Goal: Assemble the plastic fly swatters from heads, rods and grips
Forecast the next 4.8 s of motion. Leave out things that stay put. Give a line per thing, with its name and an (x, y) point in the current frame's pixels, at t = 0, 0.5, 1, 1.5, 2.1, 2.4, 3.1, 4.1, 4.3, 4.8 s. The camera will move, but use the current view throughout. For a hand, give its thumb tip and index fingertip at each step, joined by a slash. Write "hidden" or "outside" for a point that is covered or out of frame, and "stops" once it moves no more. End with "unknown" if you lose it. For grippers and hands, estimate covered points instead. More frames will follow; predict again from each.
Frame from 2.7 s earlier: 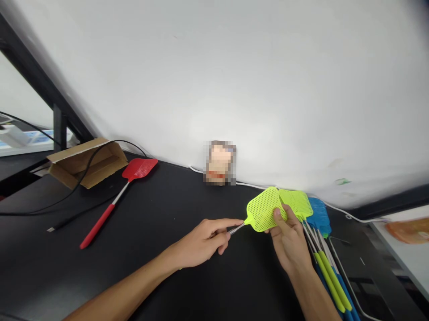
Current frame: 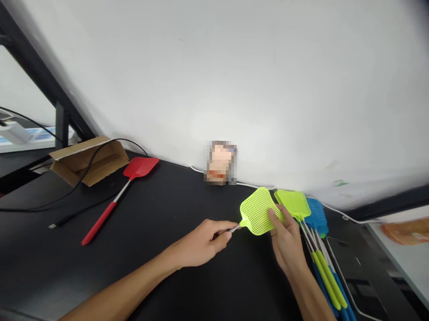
lime green fly swatter: (243, 223) (239, 221) (245, 232) (242, 226) (240, 227) (239, 227) (234, 218) (304, 217) (321, 224) (310, 225)
red plastic grip: (99, 223) (99, 223) (99, 223) (99, 223) (99, 223) (99, 223) (99, 223) (99, 223) (99, 223) (129, 225)
left hand: (235, 233)/(241, 239) (234, 228)/(238, 235) (238, 238)/(246, 248) (236, 233)/(243, 241) (234, 235)/(228, 252) (235, 235)/(231, 251) (234, 222)/(231, 237) (229, 224)/(234, 233) (215, 210)/(219, 213) (131, 192)/(120, 189)
right hand: (269, 210)/(269, 204) (276, 210)/(265, 200) (261, 219)/(258, 222) (254, 225)/(262, 241) (250, 226)/(258, 245) (249, 225)/(256, 245) (238, 226)/(233, 237) (306, 253)/(306, 243) (334, 259)/(332, 250) (332, 248)/(332, 243)

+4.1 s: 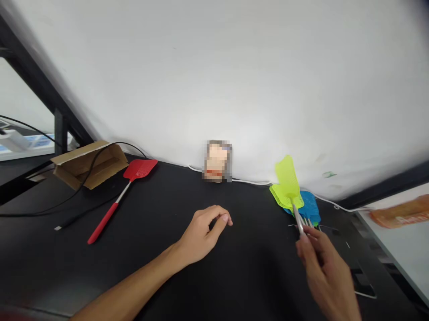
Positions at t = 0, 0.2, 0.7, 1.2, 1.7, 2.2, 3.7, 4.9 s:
lime green fly swatter: (295, 207) (312, 213) (302, 215) stops
red mesh swatter head: (141, 169) (141, 169) (141, 169) (104, 139) (195, 179) (192, 175) (187, 177) (172, 176)
telescopic metal rod: (123, 192) (123, 192) (123, 192) (144, 185) (221, 210) (216, 209) (214, 207) (204, 205)
red plastic grip: (103, 223) (103, 223) (135, 221) (173, 220) (244, 237) (237, 235) (232, 231) (227, 228)
left hand: (226, 216)/(231, 225) (212, 204)/(216, 207) (131, 193)/(121, 191) (156, 189)/(156, 192) (229, 212)/(231, 212) (225, 211)/(222, 215) (218, 203)/(218, 206) (202, 194)/(204, 198)
right hand: (297, 239)/(297, 230) (323, 243)/(322, 236) (321, 234)/(321, 230) (241, 217)/(234, 215) (235, 223)/(231, 237) (233, 223)/(226, 239) (232, 224)/(223, 237) (228, 233)/(224, 226)

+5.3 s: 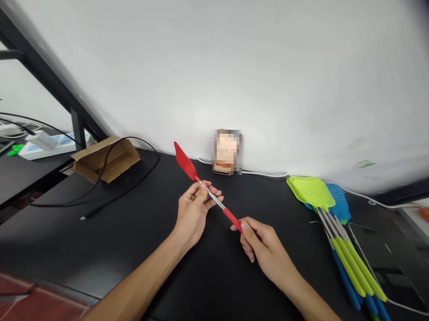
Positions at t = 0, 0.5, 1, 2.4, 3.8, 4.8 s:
red mesh swatter head: (186, 161) (173, 149) (225, 165) (272, 205) (270, 198) (374, 232)
telescopic metal rod: (212, 196) (192, 205) (210, 227) (227, 269) (214, 277) (238, 282)
red plastic grip: (237, 224) (255, 217) (264, 214) (257, 206) stops
left hand: (208, 184)/(211, 186) (191, 174)/(192, 175) (221, 192)/(224, 200) (253, 230)/(245, 247) (253, 230)/(250, 248) (260, 260)/(260, 276)
right hand: (241, 223)/(233, 232) (255, 218)/(257, 222) (258, 210)/(255, 208) (266, 213)/(258, 215) (281, 207)/(272, 200) (334, 201)/(323, 204)

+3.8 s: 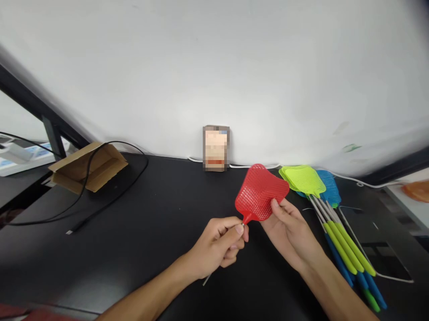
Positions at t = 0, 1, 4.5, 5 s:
red mesh swatter head: (261, 192) (355, 216) (230, 214) (230, 214)
telescopic metal rod: (209, 277) (233, 279) (181, 241) (178, 223)
red plastic grip: (247, 201) (247, 201) (260, 207) (258, 208)
left hand: (246, 226)/(244, 244) (253, 255)/(255, 270) (175, 217)/(172, 215) (179, 209)/(175, 220)
right hand: (271, 200)/(263, 194) (323, 188)/(312, 192) (253, 202)/(254, 200) (253, 203)/(254, 203)

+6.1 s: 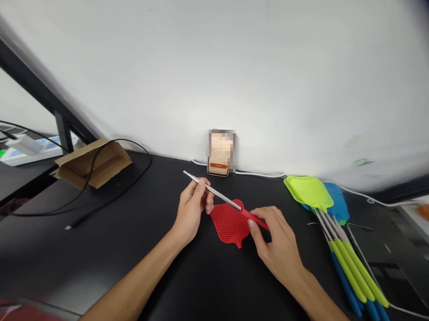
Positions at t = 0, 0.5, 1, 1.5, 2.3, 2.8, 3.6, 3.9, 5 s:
telescopic metal rod: (212, 191) (214, 191) (214, 192) (215, 192) (219, 196) (225, 202) (229, 208) (228, 210) (256, 231)
red plastic grip: (257, 220) (259, 222) (260, 222) (260, 222) (259, 226) (257, 228) (260, 235) (258, 238) (220, 268)
left hand: (207, 179)/(209, 187) (208, 181)/(211, 188) (209, 181)/(211, 189) (209, 182)/(213, 191) (212, 183)/(217, 191) (217, 187)/(224, 198) (225, 198)/(229, 209) (226, 199)/(229, 210) (255, 233)/(253, 249)
right hand: (253, 221)/(250, 217) (253, 223)/(251, 219) (254, 222)/(252, 217) (254, 222)/(252, 217) (253, 225)/(251, 221) (253, 226)/(249, 221) (252, 233)/(252, 232) (247, 232)/(250, 237) (267, 214)/(259, 219)

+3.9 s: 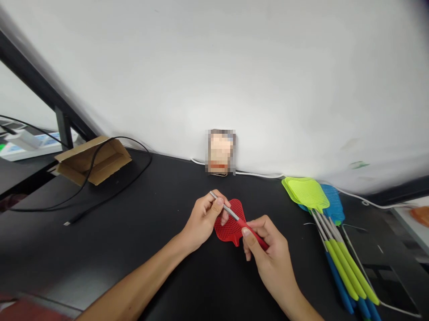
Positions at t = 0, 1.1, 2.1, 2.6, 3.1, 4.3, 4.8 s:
telescopic metal rod: (227, 209) (254, 229) (263, 226) (254, 232) (312, 233) (211, 197) (216, 201)
red plastic grip: (255, 236) (218, 265) (204, 268) (206, 274) (196, 279) (198, 242) (201, 244)
left hand: (225, 198)/(228, 208) (253, 231)/(250, 247) (252, 235)/(245, 251) (253, 231)/(248, 250) (258, 253)/(248, 272) (215, 190)/(224, 196) (218, 192)/(227, 194)
right hand: (245, 230)/(247, 236) (264, 213)/(257, 218) (288, 205)/(284, 211) (260, 220)/(253, 228) (365, 200)/(374, 216) (245, 214)/(245, 207) (226, 223)/(233, 222)

